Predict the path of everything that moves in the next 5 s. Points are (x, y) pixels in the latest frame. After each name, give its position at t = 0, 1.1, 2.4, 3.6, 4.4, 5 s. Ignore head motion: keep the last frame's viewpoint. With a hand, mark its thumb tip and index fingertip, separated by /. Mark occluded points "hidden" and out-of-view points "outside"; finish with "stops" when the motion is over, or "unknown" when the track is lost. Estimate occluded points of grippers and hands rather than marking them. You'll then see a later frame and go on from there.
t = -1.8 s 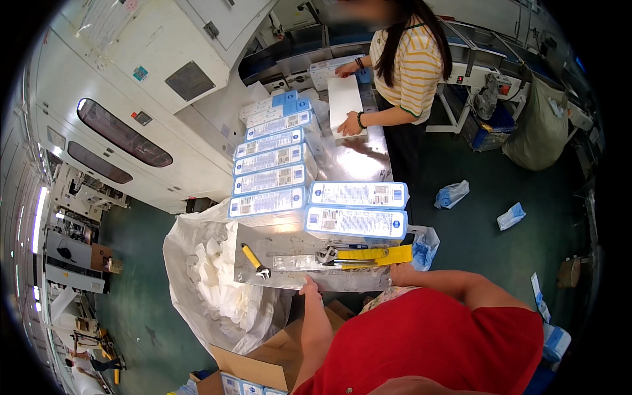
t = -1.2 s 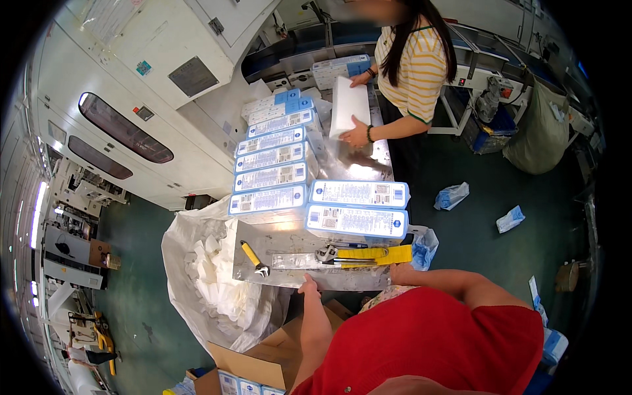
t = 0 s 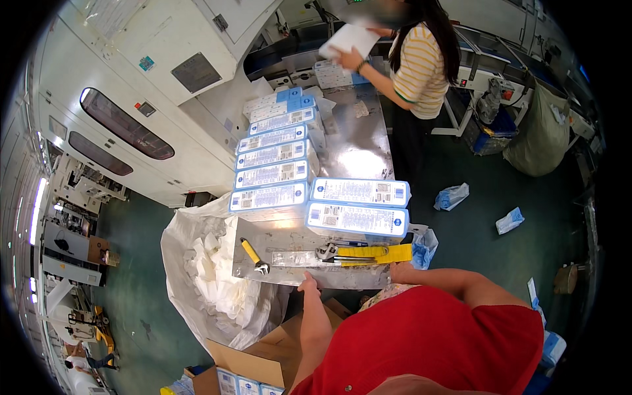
blue and white plastic pack wrapper: (357, 219) (357, 219) (357, 224) (359, 214) (361, 214) (370, 216)
blue and white paper towel pack: (360, 192) (360, 192) (357, 194) (359, 174) (353, 164) (353, 164)
left hand: (306, 270)/(305, 285) (307, 272)/(308, 283) (370, 240)/(368, 208) (370, 225)/(362, 207) (368, 220)/(361, 209) (373, 240)/(370, 241)
right hand: (392, 278)/(395, 265) (385, 274)/(386, 269) (370, 181)/(364, 178) (366, 175)/(357, 169) (374, 190)/(372, 191) (363, 168)/(362, 167)

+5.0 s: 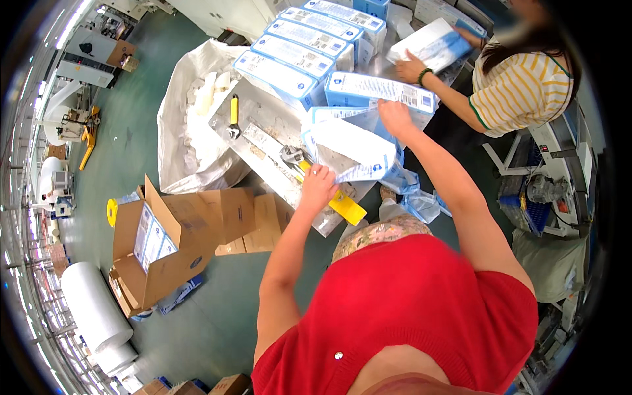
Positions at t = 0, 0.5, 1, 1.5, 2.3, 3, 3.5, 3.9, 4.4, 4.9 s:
blue and white plastic pack wrapper: (355, 158) (362, 157) (363, 173) (384, 181) (361, 172) (362, 152) (379, 176) (386, 187) (381, 184) (377, 184)
stack of white paper towels: (354, 141) (353, 140) (338, 154) (359, 148) (346, 149) (351, 132) (371, 143) (393, 157) (392, 157) (387, 157)
left hand: (337, 181)/(333, 180) (315, 137)/(300, 121) (301, 153)/(300, 146) (372, 173)/(375, 171) (363, 176)/(361, 170) (307, 149)/(304, 143) (321, 155)/(315, 152) (330, 171)/(311, 169) (331, 181)/(301, 180) (325, 180)/(297, 176)
right hand: (387, 112)/(386, 111) (342, 112)/(327, 103) (322, 116)/(316, 115) (395, 173)/(394, 172) (393, 146)/(387, 143) (405, 115)/(394, 114) (420, 143)/(412, 142) (434, 160)/(425, 159) (429, 160)/(418, 161) (423, 163)/(413, 165)

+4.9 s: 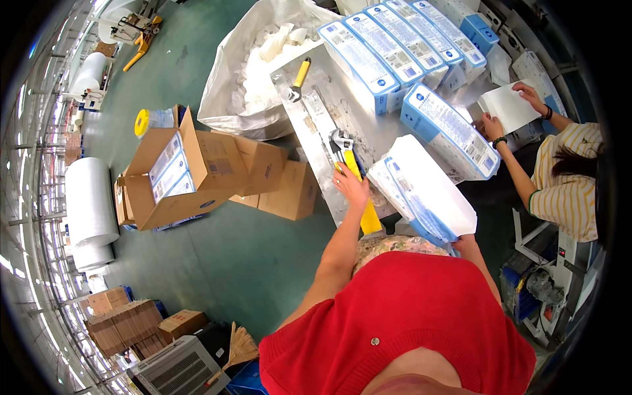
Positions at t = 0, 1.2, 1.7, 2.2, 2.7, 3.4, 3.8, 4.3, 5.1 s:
blue and white plastic pack wrapper: (409, 203) (398, 201) (389, 196) (390, 203) (399, 229) (442, 228) stops
stack of white paper towels: (431, 186) (407, 171) (390, 172) (390, 176) (391, 186) (394, 181) (390, 181) (393, 181) (387, 181)
folded white paper towel: hidden hidden hidden hidden hidden hidden (317, 170) (281, 159) (313, 129)
large yellow-handled adjustable wrench: (350, 161) (320, 126) stops
flat yellow strip: (369, 217) (326, 174) stops
flat shiny metal strip: (319, 114) (313, 75) stops
left hand: (364, 178)/(339, 163) (368, 158)/(360, 148) (352, 219)/(338, 180) (356, 219)/(334, 178) (350, 190)/(337, 171) (335, 177)/(336, 177) (314, 168)/(312, 168) (257, 148)/(258, 147) (304, 117)/(303, 109)
right hand: (459, 208)/(450, 204) (442, 185)/(434, 190) (435, 211)/(444, 169) (430, 205)/(441, 167) (442, 212)/(443, 170) (434, 182)/(443, 171) (435, 183)/(445, 174) stops

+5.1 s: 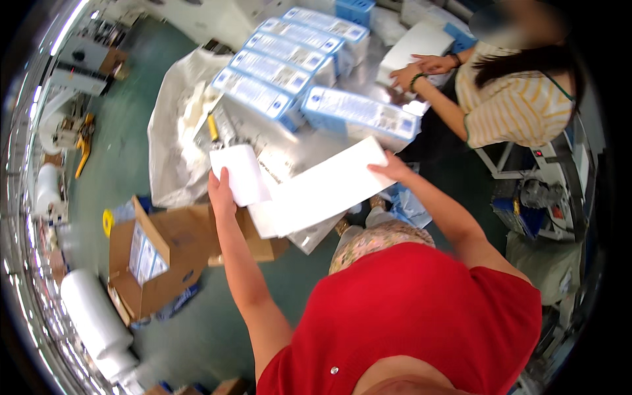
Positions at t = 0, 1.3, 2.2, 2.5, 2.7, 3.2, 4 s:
folded white paper towel: (240, 175) (271, 146) stops
left hand: (224, 168)/(222, 162) (265, 224)/(247, 225) (275, 224)/(274, 219) (285, 224)/(277, 220) (283, 217)/(279, 211) (268, 206)/(272, 204) (282, 212)/(278, 216)
right hand: (370, 168)/(379, 157) (382, 156)/(384, 156) stops

